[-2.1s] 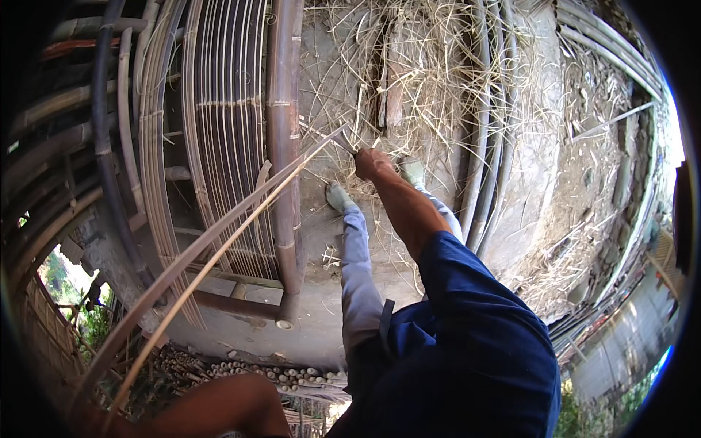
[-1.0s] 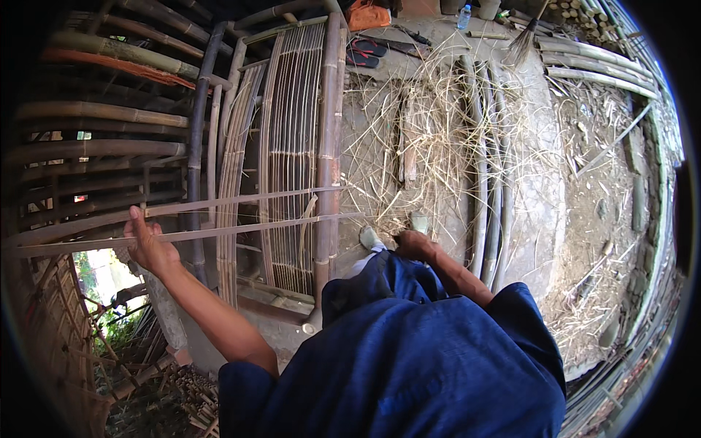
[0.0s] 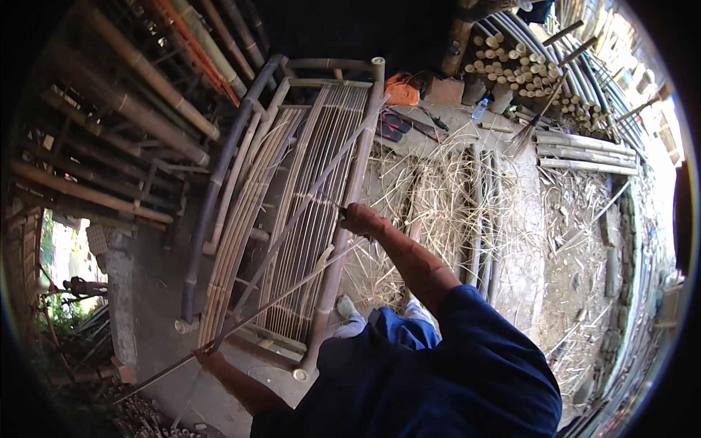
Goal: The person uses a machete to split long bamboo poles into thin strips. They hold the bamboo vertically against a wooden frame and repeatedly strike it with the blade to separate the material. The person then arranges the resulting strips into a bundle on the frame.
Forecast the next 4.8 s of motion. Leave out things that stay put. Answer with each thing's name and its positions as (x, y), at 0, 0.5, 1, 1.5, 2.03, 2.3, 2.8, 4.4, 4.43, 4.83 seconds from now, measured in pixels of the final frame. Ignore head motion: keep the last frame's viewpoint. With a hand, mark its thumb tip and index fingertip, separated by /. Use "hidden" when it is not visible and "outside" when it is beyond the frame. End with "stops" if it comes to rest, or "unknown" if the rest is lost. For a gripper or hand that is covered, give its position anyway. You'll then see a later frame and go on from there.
machete with black handle: (342, 210) (362, 290) (376, 284) (395, 292) (386, 298) (394, 292) (443, 219) (501, 222) (502, 224) (468, 251)
long bamboo strip with dark skin: (290, 224) (275, 268) (291, 253) (293, 245) (298, 247) (306, 257) (352, 222) (456, 257) (456, 253) (442, 253)
thin pale bamboo strip: (268, 306) (267, 278) (253, 219) (260, 219) stops
left hand: (186, 350)/(192, 347) (184, 328)/(193, 322) (227, 314)/(216, 319) (234, 295)/(232, 299) (242, 295)/(239, 301) (249, 302)/(247, 309) (229, 300)/(235, 301) (445, 280)/(444, 271) (445, 276)/(444, 268) (448, 265)/(442, 254)
right hand: (342, 223)/(350, 222) (362, 303)/(371, 305) (376, 301)/(385, 301) (393, 311)/(404, 314) (385, 313)/(396, 313) (385, 299)/(396, 307) (427, 226)/(418, 228) (482, 239)/(480, 235) (482, 238)/(483, 233) (472, 273)/(479, 261)

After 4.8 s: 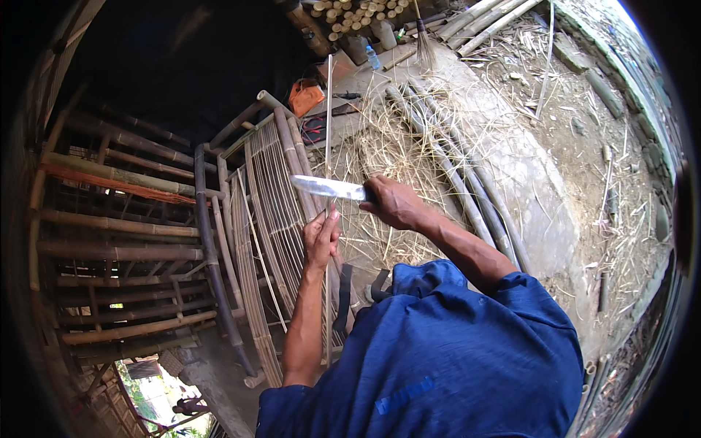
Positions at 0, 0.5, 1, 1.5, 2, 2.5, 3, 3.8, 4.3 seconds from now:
machete with black handle: (345, 191) (356, 154) (358, 152) (385, 82) (434, 30) (315, 212) (313, 182) (343, 55) (327, 146)
long bamboo strip with dark skin: (330, 208) (338, 198) (339, 189) (348, 181) (323, 184) (313, 185) (309, 181) (309, 170) (289, 219)
left hand: (335, 214)/(338, 207) (352, 230)/(344, 213) (348, 250)/(344, 222) (334, 309)/(328, 279) (307, 328)/(324, 322) (332, 206)/(311, 186) (326, 240)/(310, 206) (307, 321)/(295, 288) (290, 258)/(298, 243)
right hand: (361, 205)/(371, 189) (362, 164)/(382, 165) (366, 163)/(386, 168) (393, 90)/(411, 106) (442, 43)/(454, 65) (335, 219)/(353, 208) (326, 196)/(349, 192) (356, 69)/(368, 83) (336, 154)/(348, 160)

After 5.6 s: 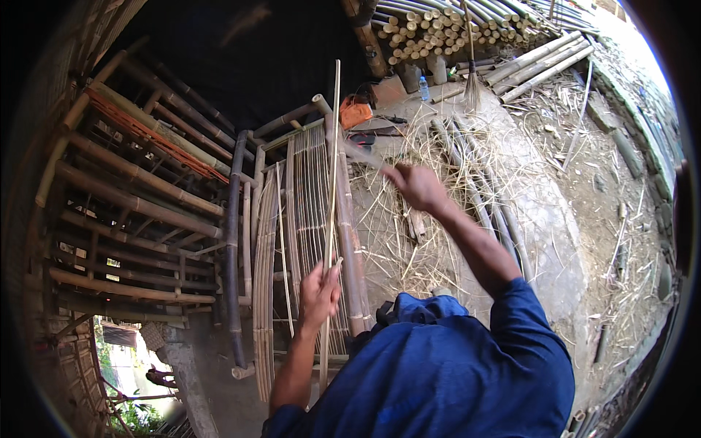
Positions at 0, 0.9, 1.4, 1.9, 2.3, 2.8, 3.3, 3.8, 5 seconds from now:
machete with black handle: (372, 161) (418, 94) (371, 185) (392, 161) (430, 136) (405, 162) (424, 167) (388, 196) (471, 114)
long bamboo strip with dark skin: (330, 224) (362, 211) (349, 233) (358, 226) (376, 224) (384, 204) (404, 190) (379, 195) (254, 236)
left hand: (336, 269)/(336, 258) (326, 349)/(320, 315) (356, 267)/(353, 251) (358, 274)/(354, 253) (341, 315)/(344, 297) (371, 237)/(367, 229) (281, 250)/(283, 249) (391, 150)/(389, 142) (257, 236)/(259, 219)
right hand: (385, 170)/(399, 179) (426, 107)/(440, 121) (384, 192)/(404, 201) (389, 190)/(408, 197) (423, 143)/(424, 164) (384, 171)/(385, 184) (404, 177)/(398, 191) (368, 220)/(369, 227) (466, 121)/(470, 131)

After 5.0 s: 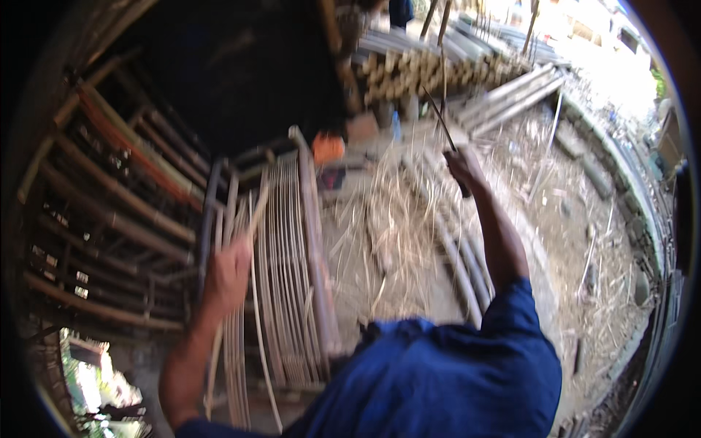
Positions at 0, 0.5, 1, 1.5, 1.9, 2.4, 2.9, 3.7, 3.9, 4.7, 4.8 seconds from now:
machete with black handle: (449, 139) (372, 222) (386, 180) (452, 166) (407, 154) (356, 212) (379, 157) (380, 164) (361, 206) (470, 95) (483, 92)
long bamboo strip with dark skin: (243, 246) (273, 237) (300, 228) (323, 221) (377, 199) (356, 198) (359, 198) (375, 183) (364, 192) (385, 220) (370, 212)
right hand: (444, 146)/(447, 155) (364, 237)/(371, 247) (377, 178)/(360, 187) (427, 160)/(418, 166) (416, 171)/(426, 183) (373, 212)/(391, 213) (390, 167)/(408, 177) (369, 181)/(379, 194) (373, 203)/(397, 194) (470, 108)/(476, 136) (482, 108)/(483, 138)

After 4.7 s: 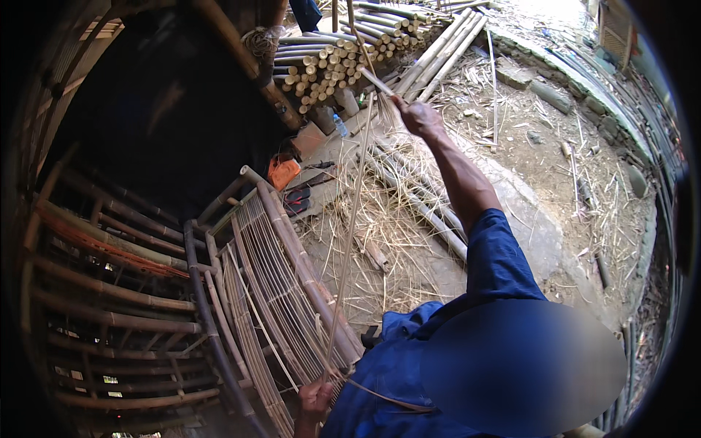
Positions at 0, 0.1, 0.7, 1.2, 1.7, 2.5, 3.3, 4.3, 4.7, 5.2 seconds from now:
machete with black handle: (384, 89) (397, 80) (344, 187) (331, 262) (302, 202) (269, 213) (342, 83) (334, 166) (300, 289) (304, 185)
long bamboo strip with dark skin: (348, 246) (331, 245) (338, 236) (316, 270) (300, 261) (277, 222) (324, 213) (323, 270) (302, 264) (293, 253)
left hand: (328, 380)/(333, 368) (323, 376)/(333, 367) (316, 337)/(332, 340) (334, 286)/(330, 283) (324, 333)/(310, 309) (292, 262)/(291, 243) (322, 362)/(318, 343) (323, 336)/(339, 331) (311, 279)/(311, 273) (310, 346)/(305, 327)
right hand: (389, 101)/(407, 126) (400, 96)/(414, 125) (334, 211)/(339, 220) (342, 269)/(362, 263) (318, 208)/(338, 216) (283, 231)/(302, 222) (352, 91)/(366, 107) (321, 179)/(332, 193) (316, 294)/(334, 279) (313, 192)/(338, 190)

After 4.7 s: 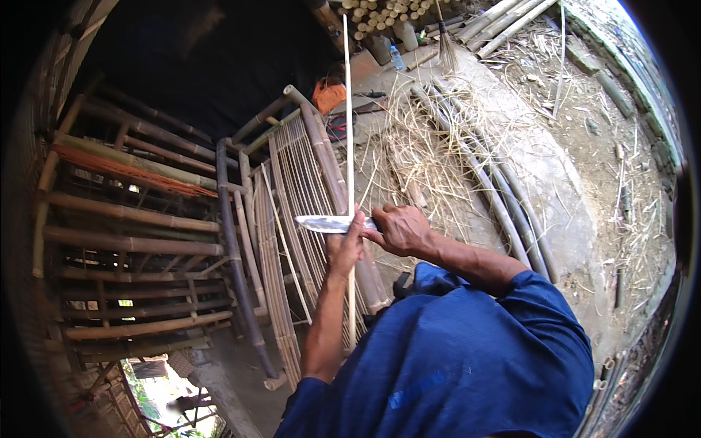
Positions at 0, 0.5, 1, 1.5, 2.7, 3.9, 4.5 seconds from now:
machete with black handle: (345, 224) (366, 109) (358, 107) (375, 140) (422, 105) (443, 43) (392, 104)
long bamboo strip with dark skin: (352, 197) (345, 183) (345, 155) (363, 184) (388, 205) (408, 192) (389, 167)
left hand: (360, 215)/(359, 208) (346, 292)/(344, 268) (333, 247)/(357, 224) (351, 254)/(356, 236) (360, 301)/(372, 305) (364, 355)/(358, 328) (388, 205)/(391, 189)
right hand: (363, 233)/(383, 219) (376, 119)/(402, 122) (367, 117)/(398, 115) (387, 148)/(419, 145) (403, 121)/(405, 135) (454, 57)/(467, 80) (383, 123)/(386, 137)

